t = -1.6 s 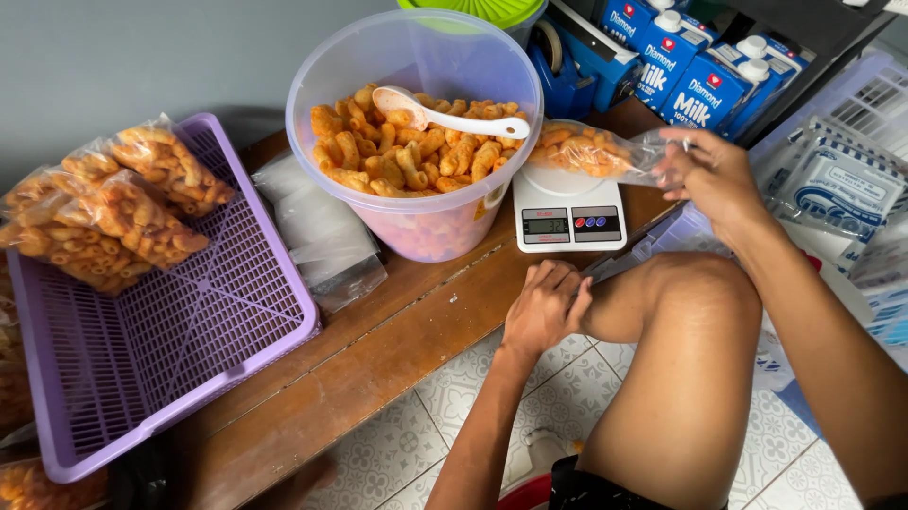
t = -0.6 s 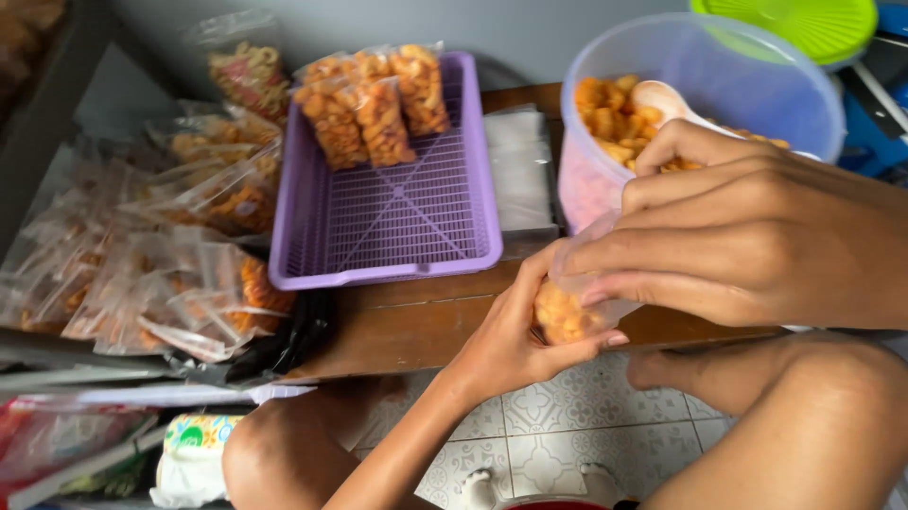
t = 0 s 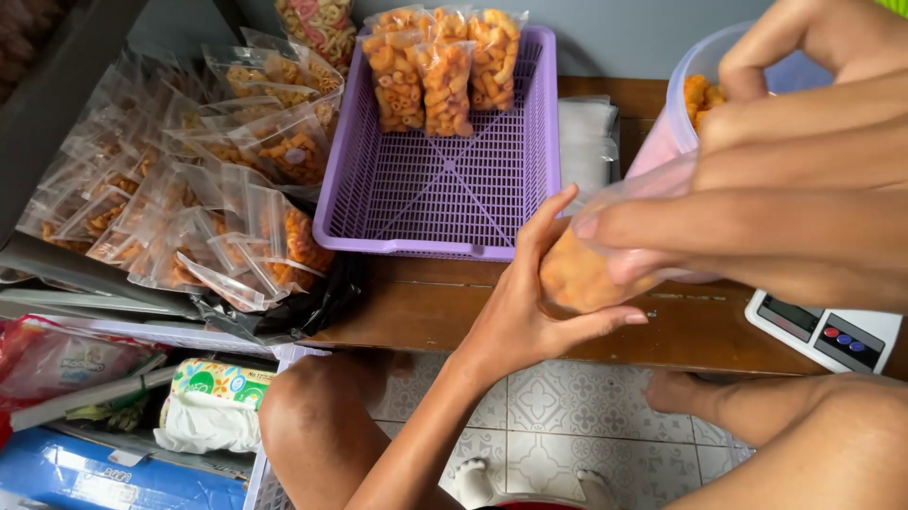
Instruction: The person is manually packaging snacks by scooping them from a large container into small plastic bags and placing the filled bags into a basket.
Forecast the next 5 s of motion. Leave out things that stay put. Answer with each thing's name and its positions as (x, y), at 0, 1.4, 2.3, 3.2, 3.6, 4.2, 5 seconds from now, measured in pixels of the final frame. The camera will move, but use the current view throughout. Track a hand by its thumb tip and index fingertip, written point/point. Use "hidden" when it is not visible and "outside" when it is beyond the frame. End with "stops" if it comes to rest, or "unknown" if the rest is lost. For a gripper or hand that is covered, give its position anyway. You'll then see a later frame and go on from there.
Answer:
small clear bag of orange snacks: (596, 266) (604, 346) (640, 282) (635, 285) (646, 292) (640, 309) (625, 287)
left hand: (628, 331)/(567, 193) (606, 368)/(584, 342) (608, 280)/(597, 267) (576, 264)/(575, 251) (659, 343)/(656, 257) (638, 313)/(646, 287) (611, 292)/(624, 303)
right hand: (647, 251)/(614, 216) (649, 359)/(657, 337) (674, 294)/(696, 271) (667, 348)/(710, 273) (680, 346)/(699, 289) (645, 338)/(641, 283) (653, 306)/(626, 301)

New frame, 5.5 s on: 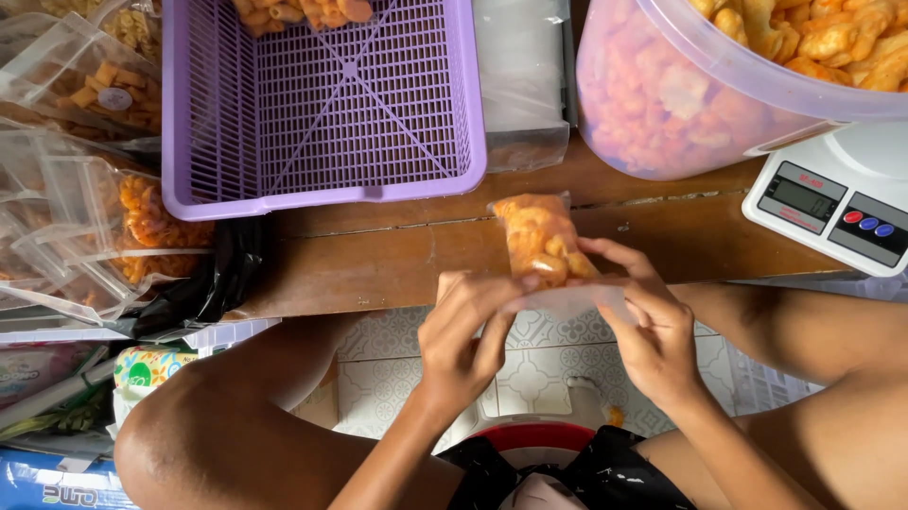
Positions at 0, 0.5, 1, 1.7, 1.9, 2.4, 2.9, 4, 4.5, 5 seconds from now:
small clear bag of orange snacks: (546, 252) (550, 268) (564, 306) (573, 271) (573, 263) (570, 265) (564, 258) (532, 248) (540, 241) (546, 240)
left hand: (524, 301)/(533, 289) (538, 325)/(553, 318) (506, 282)/(525, 267) (502, 270)/(502, 256) (502, 266)/(520, 257) (511, 276)/(511, 240) (502, 252)/(514, 235) (504, 279)/(510, 273) (507, 260)/(518, 260) (508, 268)/(517, 267)
right hand: (596, 290)/(576, 288) (594, 302)/(584, 278) (645, 274)/(632, 266) (648, 256)/(643, 241) (645, 264)/(643, 253) (653, 259)/(638, 245) (601, 265)/(612, 204) (602, 281)/(593, 274) (605, 256)/(580, 267) (605, 264)/(588, 270)

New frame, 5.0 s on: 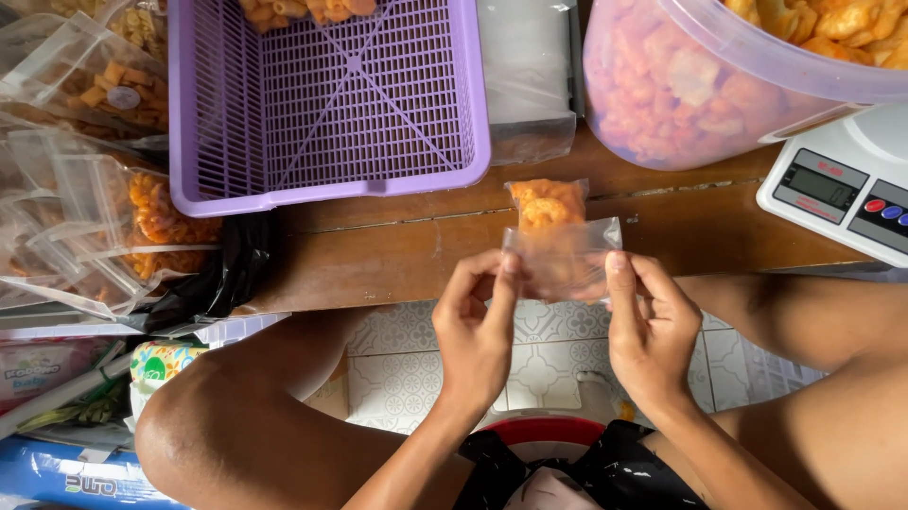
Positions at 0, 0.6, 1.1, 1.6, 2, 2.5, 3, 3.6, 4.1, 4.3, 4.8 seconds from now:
small clear bag of orange snacks: (553, 234) (560, 217) (565, 215) (574, 224) (577, 217) (566, 223) (567, 217) (563, 219) (552, 214) (556, 225) (560, 206)
left hand: (514, 262)/(523, 262) (521, 256)/(528, 254) (535, 271)/(534, 260) (518, 242)/(526, 248) (525, 232)/(525, 235) (523, 243)/(530, 248) (541, 241)/(543, 234) (555, 272)/(561, 245) (539, 273)/(548, 230) (544, 281)/(538, 231) (527, 283)/(468, 221)
right hand: (613, 257)/(596, 264) (603, 273)/(601, 267) (622, 273)/(617, 269) (621, 254)/(615, 257) (608, 256)/(603, 255) (614, 248)/(606, 250) (595, 247)/(591, 250) (610, 251)/(603, 250) (586, 269)/(585, 238) (576, 304)/(592, 243) (578, 246)/(612, 233)

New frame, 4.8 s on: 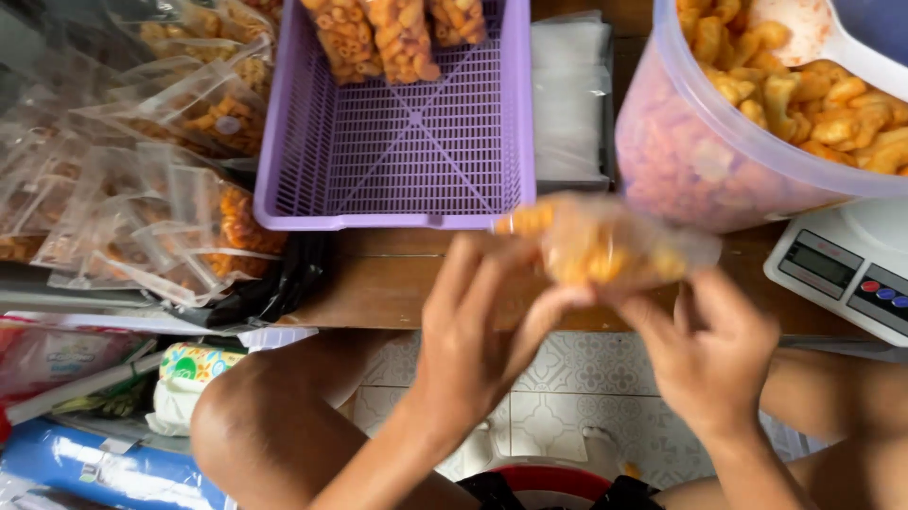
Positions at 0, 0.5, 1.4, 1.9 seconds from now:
small clear bag of orange snacks: (603, 248) outside (460, 0) outside
left hand: (583, 301)/(539, 246) (448, 15)/(451, 8) (427, 92)/(432, 68) (498, 161)/(572, 102)
right hand: (614, 285)/(643, 277) outside (452, 2)/outside outside

